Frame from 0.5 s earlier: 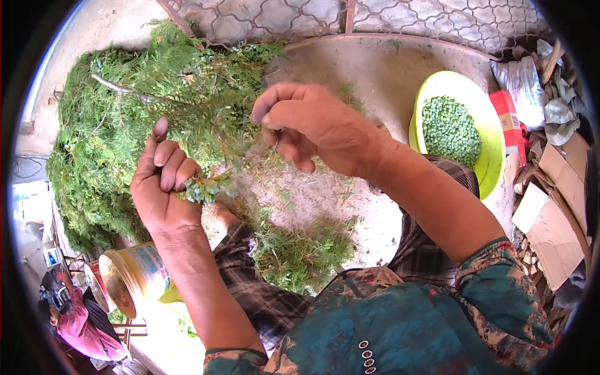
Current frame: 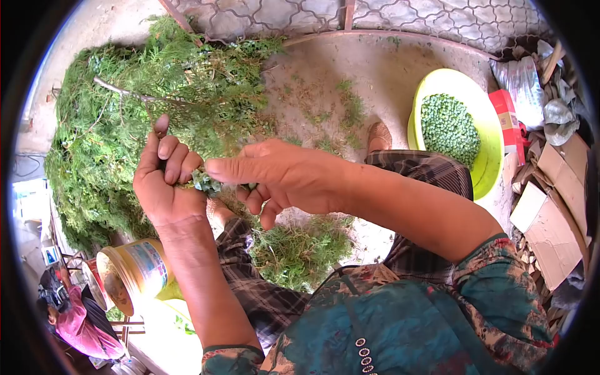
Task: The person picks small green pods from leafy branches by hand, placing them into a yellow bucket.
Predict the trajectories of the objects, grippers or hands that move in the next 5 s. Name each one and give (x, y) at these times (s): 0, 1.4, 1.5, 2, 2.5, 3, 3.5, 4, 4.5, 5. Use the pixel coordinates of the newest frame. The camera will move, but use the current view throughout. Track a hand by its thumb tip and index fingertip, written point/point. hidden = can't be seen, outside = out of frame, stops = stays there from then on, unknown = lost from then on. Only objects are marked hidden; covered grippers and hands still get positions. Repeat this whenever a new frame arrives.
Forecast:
leafy cypress branch: (173, 111) (174, 101) (176, 106) (155, 113) (170, 109) (155, 116) (152, 109) (166, 107) (159, 97) (158, 97)
handful of small green pods: (206, 183) (205, 183) (207, 182) (209, 178) (207, 175) (182, 173) (195, 182) (203, 175) (220, 204) (226, 202)
left hand: (152, 135)/(167, 118) (155, 128)/(171, 111) (159, 129)/(174, 114) (162, 133)/(175, 123) (167, 131)/(178, 121) (141, 141)/(148, 124) (136, 138)/(151, 119) (145, 134)/(159, 117) (143, 131)/(160, 112) (137, 131)/(158, 111)
right hand: (218, 173)/(236, 191) (223, 194)/(235, 194) (224, 196)/(226, 198) (210, 191)/(216, 185) (207, 197)/(223, 199) (223, 216)/(224, 231) (205, 177)/(226, 204) (205, 188)/(222, 206) (206, 194)/(226, 219) (199, 172)/(211, 208)

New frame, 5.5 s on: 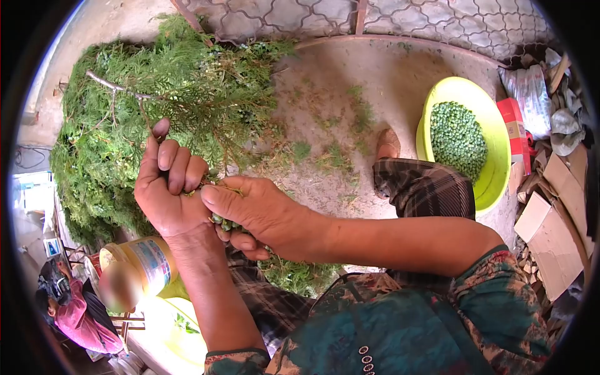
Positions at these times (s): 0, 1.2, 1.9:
leafy cypress branch: (171, 110) (180, 110) (192, 88)
handful of small green pods: (226, 221) (340, 128) hidden
left hand: (147, 139)/(164, 121) (148, 133)/(158, 116) (159, 133)/(173, 114)
right hand: (209, 188)/(216, 216) (341, 92)/(321, 104) (491, 125)/(495, 115)

